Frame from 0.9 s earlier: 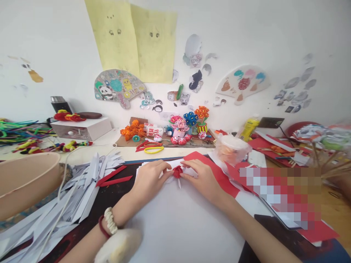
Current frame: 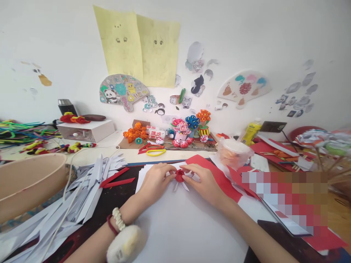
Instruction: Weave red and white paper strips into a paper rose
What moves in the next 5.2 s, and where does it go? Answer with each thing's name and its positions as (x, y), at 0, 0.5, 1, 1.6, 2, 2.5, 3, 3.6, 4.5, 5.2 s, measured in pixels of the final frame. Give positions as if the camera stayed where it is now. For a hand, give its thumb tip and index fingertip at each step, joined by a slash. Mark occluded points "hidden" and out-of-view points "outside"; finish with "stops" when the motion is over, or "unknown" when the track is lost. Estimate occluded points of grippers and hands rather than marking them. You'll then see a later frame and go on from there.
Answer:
left hand: (175, 174)/(177, 173) (178, 175)/(181, 172) (175, 175)/(177, 174) (178, 178)/(177, 173) (179, 179)/(179, 177) (178, 177)/(178, 176) (186, 194)/(183, 191) (186, 190)/(180, 192) (182, 188)/(178, 193) (182, 184)/(179, 191)
right hand: (184, 176)/(179, 169) (181, 179)/(179, 165) (184, 177)/(180, 165) (180, 181)/(179, 166) (179, 182)/(178, 168) (182, 178)/(179, 167) (184, 175)/(180, 167) (187, 184)/(185, 188) (184, 185)/(186, 188) (188, 183)/(190, 188)

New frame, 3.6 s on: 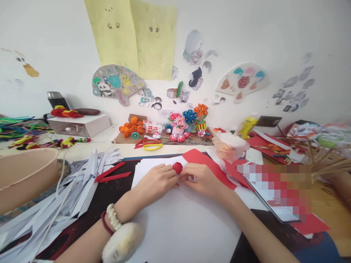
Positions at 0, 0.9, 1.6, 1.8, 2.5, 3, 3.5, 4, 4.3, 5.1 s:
left hand: (181, 183)/(176, 185) (178, 181)/(174, 186) (177, 177)/(174, 184) (177, 175)/(175, 180) (180, 179)/(175, 188) (175, 177)/(175, 185) (175, 171)/(175, 173) (176, 169)/(176, 173) (177, 170)/(177, 174) (177, 167)/(179, 169)
right hand: (182, 178)/(181, 181) (180, 179)/(181, 181) (184, 176)/(185, 181) (185, 174)/(189, 183) (184, 178)/(189, 187) (184, 177)/(183, 185) (182, 170)/(180, 172) (182, 170)/(182, 174) (183, 168)/(185, 175) (182, 167)/(186, 172)

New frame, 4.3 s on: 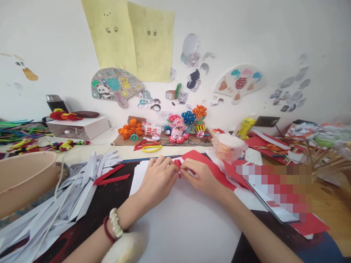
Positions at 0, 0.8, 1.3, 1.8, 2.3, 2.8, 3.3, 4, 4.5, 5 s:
red and white paper rose: (178, 166) (180, 167) (181, 168) (182, 169) (177, 164) (176, 169) (173, 173) (176, 169) (175, 165) (176, 165)
right hand: (182, 170)/(184, 177) (181, 168)/(185, 174) (181, 173)/(187, 179) (181, 174)/(187, 181) (187, 165)/(187, 167) (182, 173)/(184, 178) (182, 176)/(182, 183) (185, 173)/(186, 179) (184, 167)/(183, 166) (181, 172)/(180, 173)

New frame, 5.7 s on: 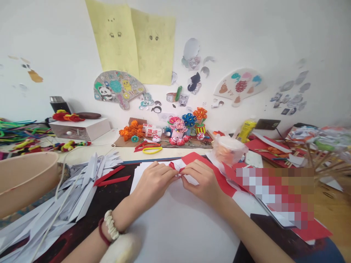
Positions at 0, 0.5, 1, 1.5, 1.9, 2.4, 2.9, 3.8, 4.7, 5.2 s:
red and white paper rose: (175, 168) (175, 167) (171, 172) (171, 173) (173, 172) (170, 173) (171, 172) (177, 174) (173, 175) (176, 174)
left hand: (178, 176)/(178, 176) (176, 175)/(178, 176) (176, 184)/(170, 191) (174, 184)/(168, 192) (174, 184)/(170, 192) (175, 185)/(168, 194) (172, 182)/(168, 188) (179, 177)/(177, 181) (171, 167)/(171, 173) (176, 170)/(175, 177)
right hand: (184, 175)/(181, 178) (184, 175)/(181, 178) (180, 181)/(181, 189) (180, 182)/(184, 194) (181, 182)/(184, 193) (179, 183)/(182, 191) (179, 182)/(178, 187) (181, 173)/(180, 178) (182, 179)/(183, 187) (180, 180)/(184, 188)

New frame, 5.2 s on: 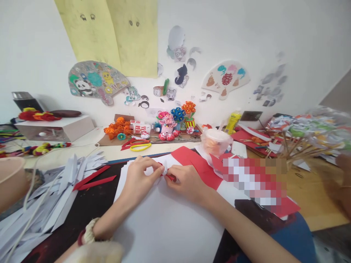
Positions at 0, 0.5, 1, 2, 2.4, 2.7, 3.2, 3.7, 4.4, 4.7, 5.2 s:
red and white paper rose: (164, 171) (163, 172) (164, 164) (163, 164) (164, 163) (164, 163) (164, 163) (164, 164) (164, 168) stops
left hand: (164, 167)/(162, 174) (162, 165)/(160, 172) (164, 176)/(164, 173) (165, 174)/(165, 174) (163, 173)/(165, 173) (161, 172)/(165, 173) (163, 173)/(164, 175) (163, 174)/(163, 179) (165, 178)/(163, 185) (166, 174)/(164, 179) (165, 173)/(164, 179)
right hand: (168, 176)/(173, 183) (170, 176)/(174, 184) (173, 165)/(175, 173) (169, 170)/(169, 174) (169, 170)/(169, 175) (169, 170)/(169, 174) (170, 171)/(172, 179) (170, 172)/(169, 175) (173, 176)/(173, 185) (173, 173)/(170, 180) (171, 176)/(170, 181)

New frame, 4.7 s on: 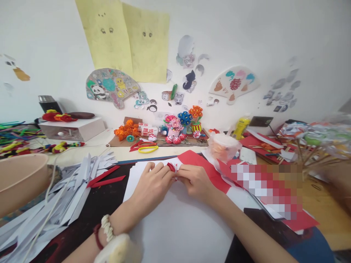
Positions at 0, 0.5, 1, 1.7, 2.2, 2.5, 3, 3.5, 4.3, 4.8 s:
red and white paper rose: (173, 169) (174, 170) (176, 174) (172, 176) (172, 176) (173, 176) (173, 172) (172, 172) (173, 171) (173, 176)
left hand: (173, 176)/(171, 181) (172, 175)/(171, 181) (174, 176)/(173, 181) (174, 175)/(173, 183) (174, 174)/(171, 183) (173, 174)/(171, 182) (171, 171)/(170, 179) (170, 170)/(169, 177) (171, 171)/(169, 176) (167, 173)/(167, 179)
right hand: (180, 175)/(178, 183) (178, 179)/(178, 183) (178, 175)/(175, 181) (175, 175)/(177, 182) (174, 175)/(176, 180) (174, 175)/(176, 180) (173, 178)/(180, 179) (176, 179)/(182, 188) (174, 180)/(178, 188) (174, 182)/(178, 191)

